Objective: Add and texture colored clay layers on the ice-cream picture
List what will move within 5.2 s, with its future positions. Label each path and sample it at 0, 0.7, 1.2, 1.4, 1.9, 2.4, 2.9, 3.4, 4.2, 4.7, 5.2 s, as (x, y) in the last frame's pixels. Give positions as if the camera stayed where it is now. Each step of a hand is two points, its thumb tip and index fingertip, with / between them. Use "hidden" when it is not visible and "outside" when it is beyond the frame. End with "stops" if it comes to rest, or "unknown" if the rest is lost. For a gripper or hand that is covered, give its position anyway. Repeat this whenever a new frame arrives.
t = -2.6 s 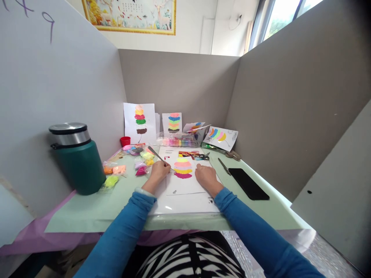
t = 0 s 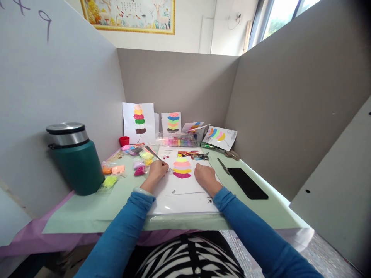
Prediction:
metal clay sculpting spatula: (159, 158) (159, 159) (163, 158) (166, 159) (168, 158) (166, 158) (161, 159) (165, 159) (164, 158) (160, 158) (161, 159)
left hand: (166, 167)/(167, 169) (165, 167)/(167, 169) (171, 167)/(172, 170) (172, 167)/(172, 172) (176, 167)/(176, 172) (174, 168)/(173, 171) (168, 166)/(169, 170) (172, 168)/(172, 173) (171, 167)/(172, 172) (167, 166)/(168, 170) (165, 166)/(166, 169)

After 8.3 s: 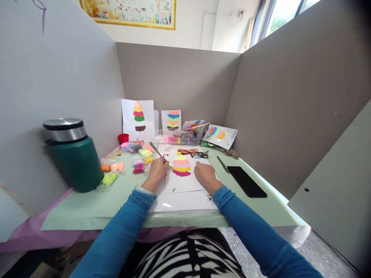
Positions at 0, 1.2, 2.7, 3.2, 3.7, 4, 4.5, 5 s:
metal clay sculpting spatula: (161, 156) (198, 157) (195, 161) stops
left hand: (166, 162)/(168, 166) (182, 167)/(181, 166) (166, 168)/(167, 167) stops
right hand: (197, 168)/(198, 168) (191, 158)/(188, 162) (183, 166)/(185, 175) (185, 166)/(188, 173) (183, 165)/(183, 172) (183, 165)/(184, 173) (185, 164)/(185, 171) (185, 165)/(187, 172)

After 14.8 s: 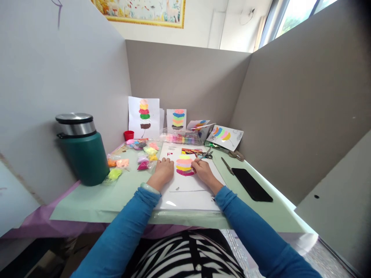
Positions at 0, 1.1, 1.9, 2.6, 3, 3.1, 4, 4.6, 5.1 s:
left hand: (170, 167)/(172, 166) (181, 167)/(186, 162) (183, 164)/(184, 165) (171, 166)/(172, 165) stops
right hand: (192, 163)/(193, 170) (193, 157)/(192, 162) (188, 162)/(187, 161) (189, 165)/(190, 167) (192, 166)/(192, 169) stops

